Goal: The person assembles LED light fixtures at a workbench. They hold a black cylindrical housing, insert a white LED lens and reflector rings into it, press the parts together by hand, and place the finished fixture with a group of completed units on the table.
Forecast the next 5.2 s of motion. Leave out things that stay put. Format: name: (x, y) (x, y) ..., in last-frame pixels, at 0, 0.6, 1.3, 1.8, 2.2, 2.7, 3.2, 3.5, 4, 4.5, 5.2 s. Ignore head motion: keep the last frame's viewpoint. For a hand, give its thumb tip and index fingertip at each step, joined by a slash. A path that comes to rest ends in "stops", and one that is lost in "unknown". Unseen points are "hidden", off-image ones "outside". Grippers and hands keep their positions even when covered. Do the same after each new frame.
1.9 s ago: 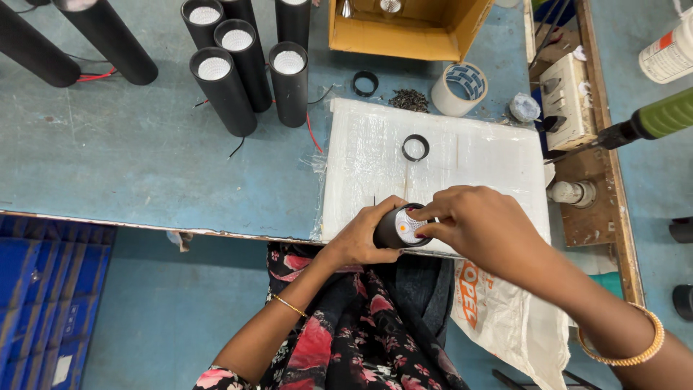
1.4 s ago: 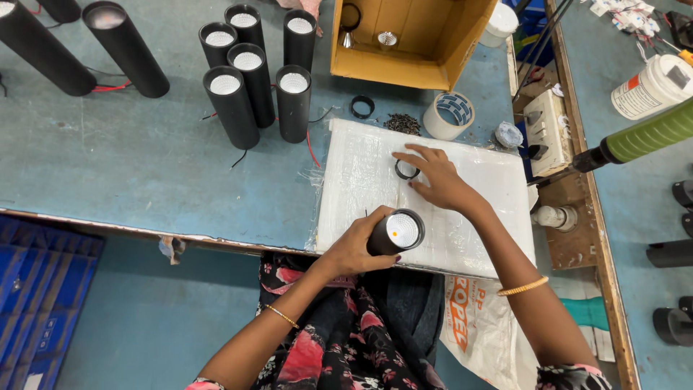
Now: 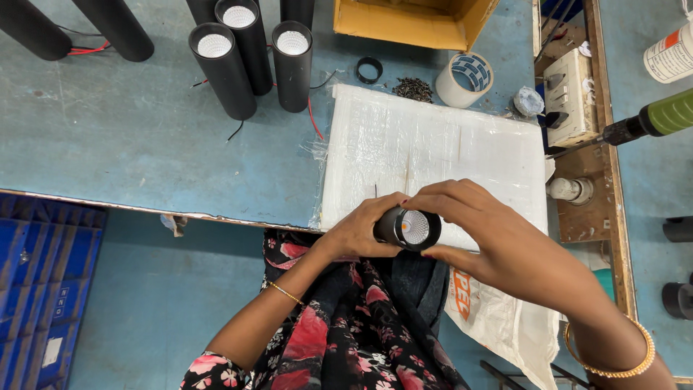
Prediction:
black cylindrical light housing: (401, 227) (400, 225) (400, 223) (400, 223) (397, 220) (386, 201) (343, 174) (345, 175) (355, 195) (368, 209) (373, 216)
black retaining ring: (418, 229) (417, 225) (417, 223) (416, 223) (413, 216) (396, 195) (343, 163) (347, 162) (362, 189) (376, 205) (380, 212)
left hand: (399, 252)/(415, 207) (401, 250)/(416, 205) (401, 250)/(414, 205) (403, 251)/(415, 204) (399, 247)/(410, 199) (389, 229)/(398, 187) (352, 203)/(361, 179) (355, 201)/(363, 182) (365, 220)/(372, 196) (377, 230)/(383, 202) (371, 236)/(384, 199)
right hand: (424, 261)/(407, 204) (426, 254)/(402, 197) (424, 252)/(401, 197) (422, 253)/(403, 197) (415, 248)/(405, 199) (444, 211)/(440, 165) (488, 188)/(484, 198) (492, 191)/(485, 204) (500, 204)/(493, 214) (502, 209)/(490, 213) (418, 214)/(378, 191)

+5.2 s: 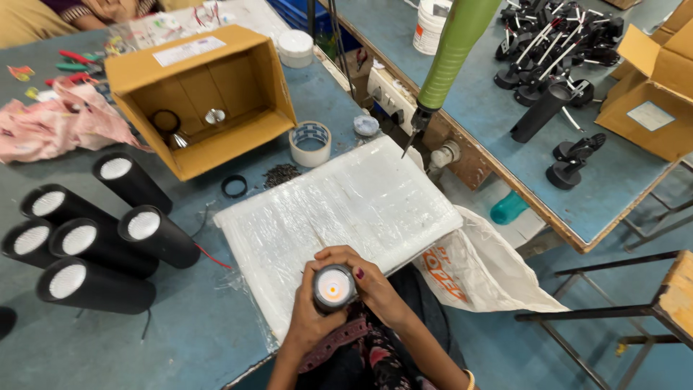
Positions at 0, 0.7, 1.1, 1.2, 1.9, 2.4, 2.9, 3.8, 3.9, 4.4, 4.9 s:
black cylindrical light housing: (332, 292) (322, 297) (314, 299) (315, 298) (311, 300) (317, 298) (315, 298) (311, 300) (310, 297) (343, 298) (361, 303)
black retaining ring: (334, 286) (322, 291) (313, 292) (314, 292) (308, 294) (315, 292) (314, 294) (309, 294) (308, 292) (343, 297) (368, 299)
left hand: (345, 307)/(332, 269) (337, 316)/(326, 284) (328, 319)/(327, 305) (329, 318)/(327, 305) (333, 310)/(310, 285) (338, 307)/(304, 278) (332, 315)/(322, 281) (328, 321)/(314, 282) (325, 322)/(310, 276) (365, 312)/(343, 273) (386, 322)/(363, 276)
right hand: (360, 267)/(321, 270) (340, 271)/(305, 284) (335, 274)/(298, 287) (335, 274)/(298, 287) (328, 270)/(294, 287) (333, 272)/(302, 289) (337, 275)/(301, 282) (332, 276)/(300, 283) (333, 280)/(300, 277) (359, 290)/(328, 275) (369, 330)/(355, 278)

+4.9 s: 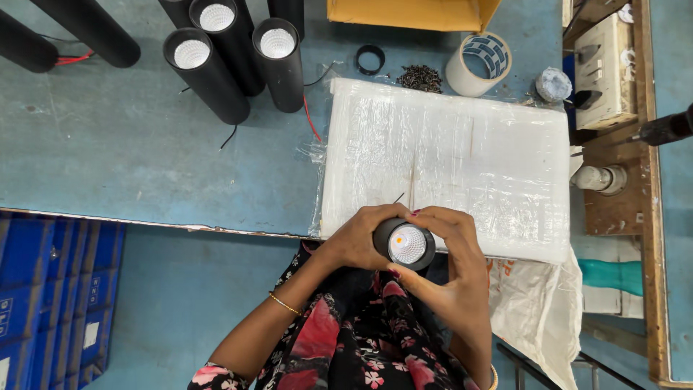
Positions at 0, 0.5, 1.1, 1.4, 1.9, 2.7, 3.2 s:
black retaining ring: (410, 246) (420, 247) (424, 255) (417, 253) (417, 250) (417, 242) (418, 243)
right hand: (391, 269)/(413, 220) (408, 276)/(420, 221) (418, 290)/(420, 230) (399, 284)/(418, 228) (400, 278)/(419, 225) (396, 266)/(425, 214) (402, 267)/(425, 218)

